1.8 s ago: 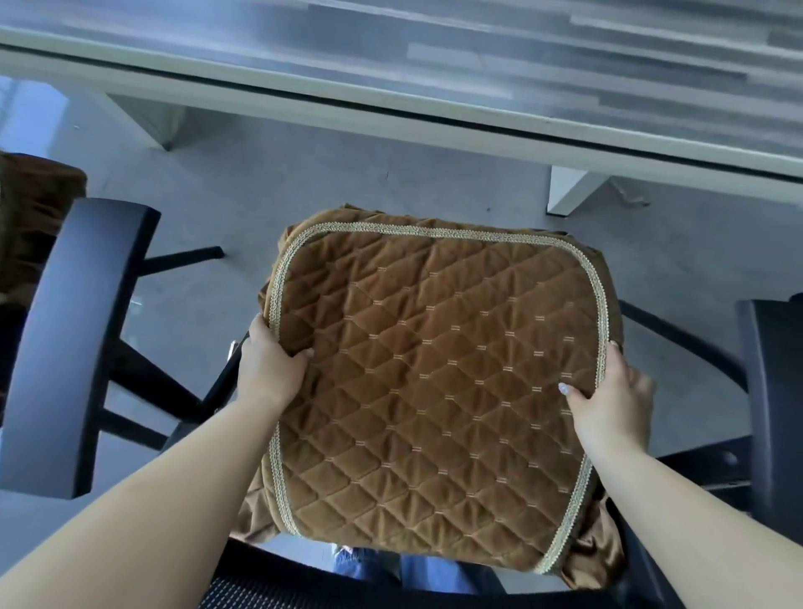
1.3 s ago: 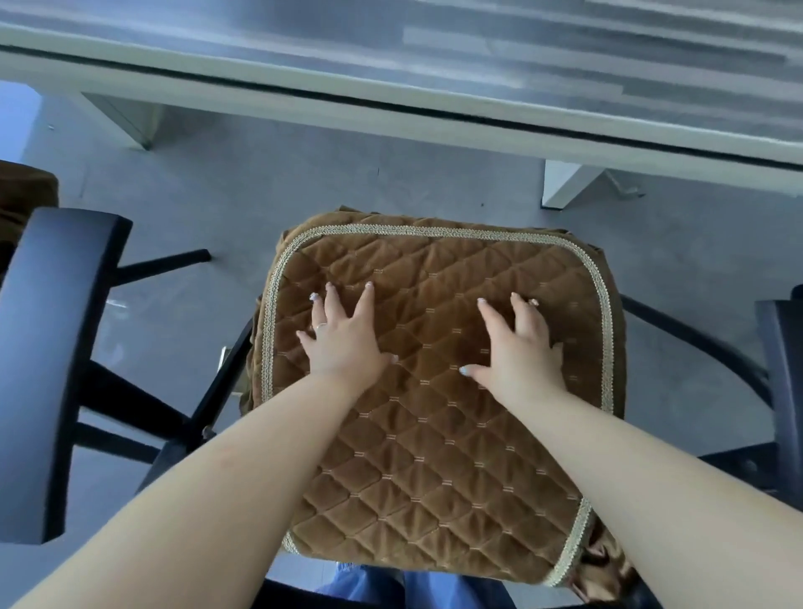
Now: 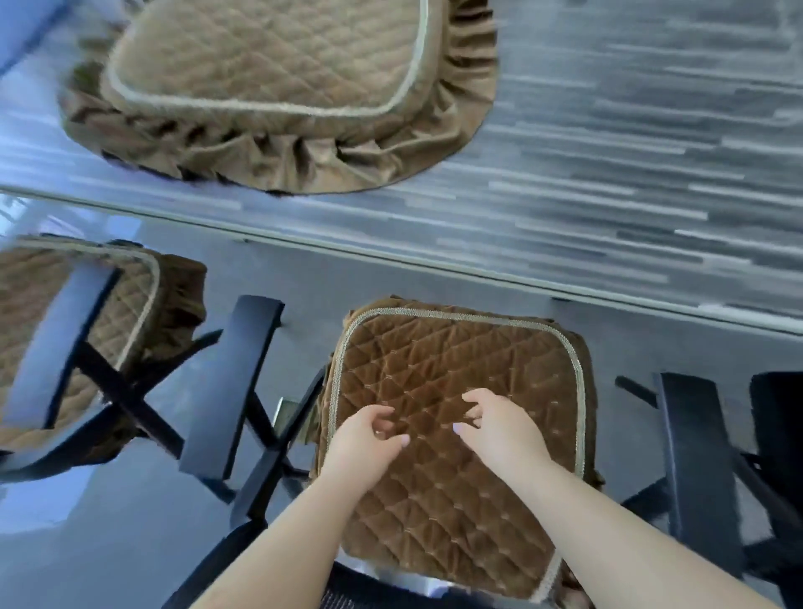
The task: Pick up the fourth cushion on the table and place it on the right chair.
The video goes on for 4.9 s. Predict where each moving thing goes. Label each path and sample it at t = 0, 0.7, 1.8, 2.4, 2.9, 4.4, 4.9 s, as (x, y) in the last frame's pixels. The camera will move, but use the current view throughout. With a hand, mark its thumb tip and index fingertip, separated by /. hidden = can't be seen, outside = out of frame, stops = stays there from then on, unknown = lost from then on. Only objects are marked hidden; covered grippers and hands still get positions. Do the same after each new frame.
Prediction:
brown quilted cushion: (276, 63) (276, 63) (277, 38) (294, 140) (628, 500) outside hidden
left hand: (409, 437)/(393, 408) (60, 67)/(65, 61) (143, 39)/(136, 45) (77, 93)/(96, 133) (184, 500)/(174, 451) outside unknown
right hand: (455, 424)/(464, 394) (320, 81)/(342, 76) (368, 32)/(429, 57) (463, 182)/(508, 189) outside unknown

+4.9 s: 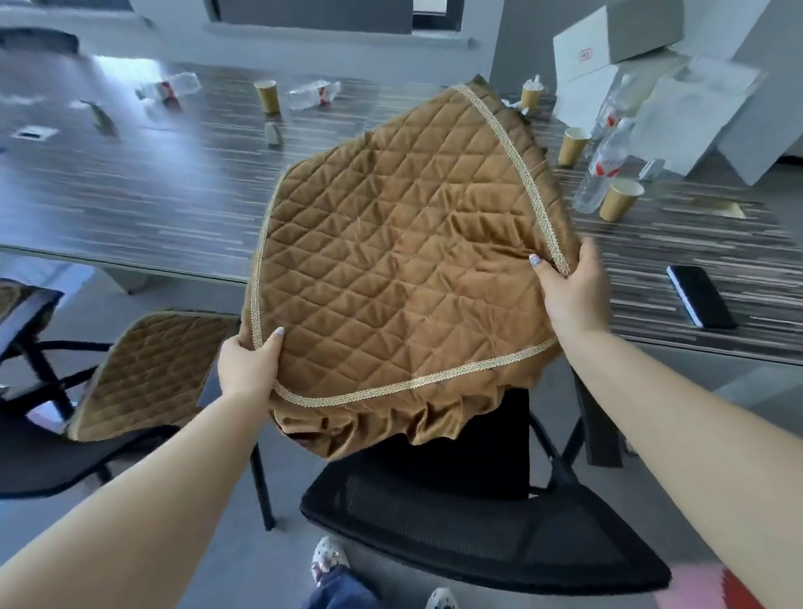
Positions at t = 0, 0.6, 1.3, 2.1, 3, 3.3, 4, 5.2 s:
brown quilted cushion: (401, 264) (419, 249) (412, 251) (442, 482) (454, 429) (451, 425) (444, 453) (505, 363)
left hand: (280, 324)/(263, 334) (397, 206)/(379, 121) (318, 152)/(317, 178) (348, 418)/(324, 428) (399, 339)/(379, 340) (399, 359)/(377, 353) (391, 406)/(365, 390) (422, 446)/(424, 409)
right hand: (535, 254)/(553, 247) (517, 213)/(527, 182) (569, 310)/(594, 329) (564, 461)/(583, 474) (538, 363)/(557, 371) (530, 377)/(541, 381) (524, 423)/(541, 423) (452, 447)/(464, 406)

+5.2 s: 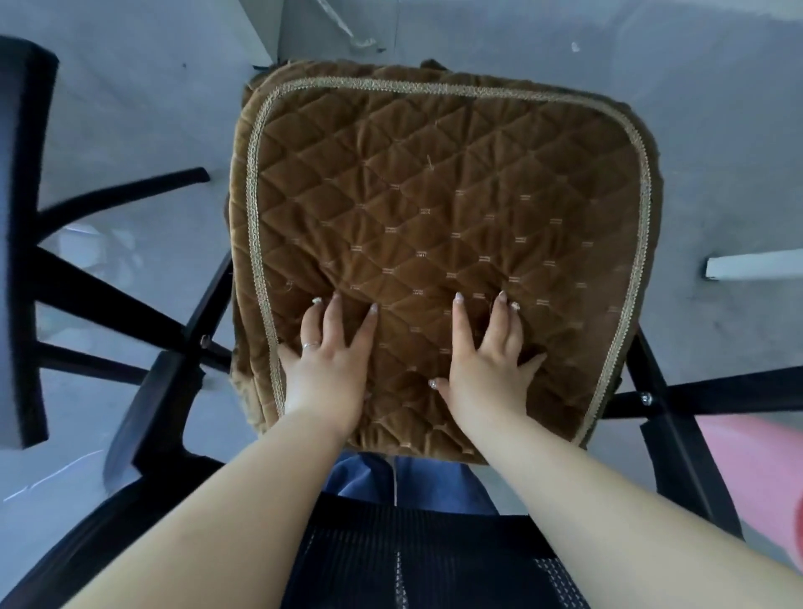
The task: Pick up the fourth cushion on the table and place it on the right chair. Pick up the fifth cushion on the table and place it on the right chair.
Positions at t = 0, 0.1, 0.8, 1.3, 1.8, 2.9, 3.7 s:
left hand: (367, 374)/(371, 296) (361, 377)/(368, 298) outside unknown
right hand: (430, 374)/(464, 287) (427, 371)/(458, 288) outside unknown

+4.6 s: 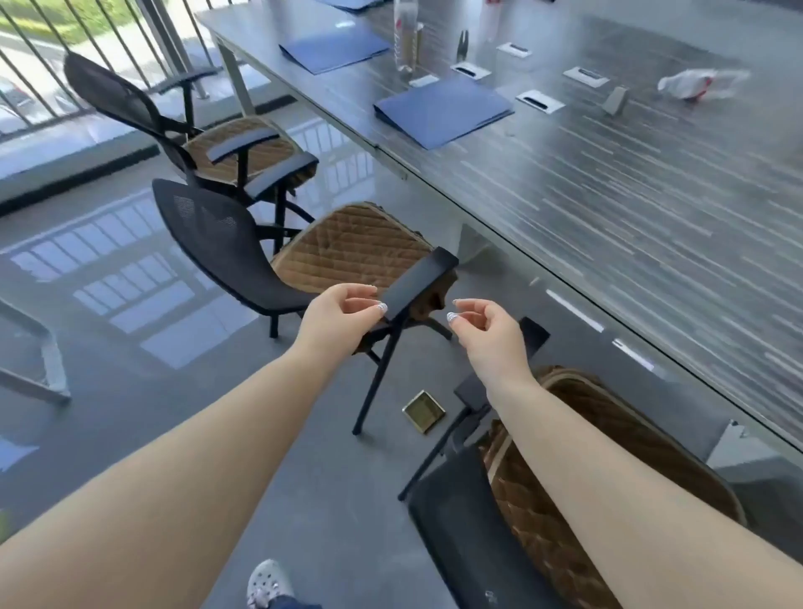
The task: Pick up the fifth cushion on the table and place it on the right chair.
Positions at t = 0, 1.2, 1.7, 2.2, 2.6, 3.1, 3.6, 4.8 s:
brown quilted cushion: (351, 251) (351, 251) (351, 251) (340, 249) (351, 269) (354, 273) (352, 273) (358, 231)
left hand: (381, 304)/(376, 289) (190, 132)/(195, 128) (274, 168)/(276, 167) (305, 221)/(306, 211) (313, 246)/(308, 221) (315, 252)/(310, 225) (312, 239)/(314, 231) outside
right hand: (449, 316)/(452, 305) (262, 160)/(271, 157) (322, 205)/(332, 207) (341, 273)/(376, 279) (356, 295)/(397, 290) (363, 299)/(400, 292) (346, 289)/(375, 287) (35, 40)/(41, 39)

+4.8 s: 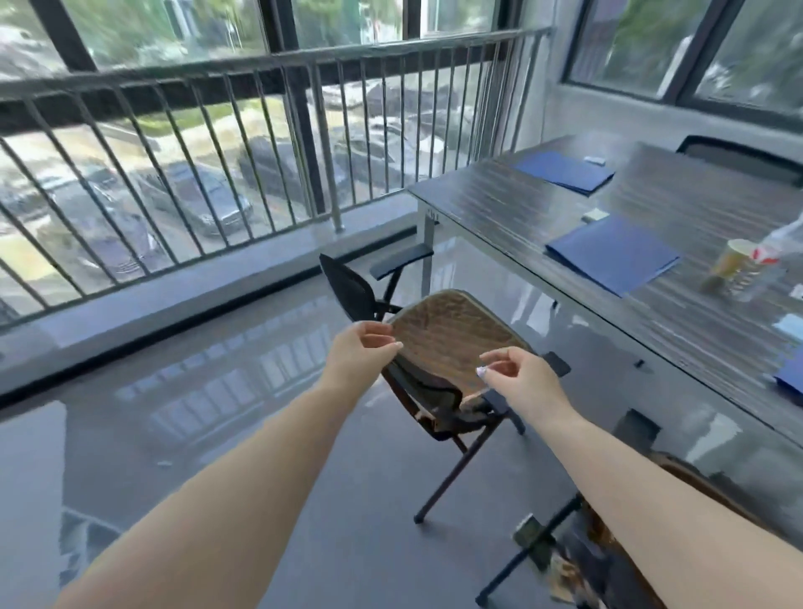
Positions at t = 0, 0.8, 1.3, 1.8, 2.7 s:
left hand: (401, 342)/(394, 331) (388, 245)/(386, 240) (423, 263)/(423, 260) (423, 314)/(418, 297) (423, 322)/(421, 297)
right hand: (478, 367)/(480, 362) (450, 282)/(453, 281) (469, 299)/(474, 300) (463, 361)/(496, 362) (466, 379)/(504, 381)

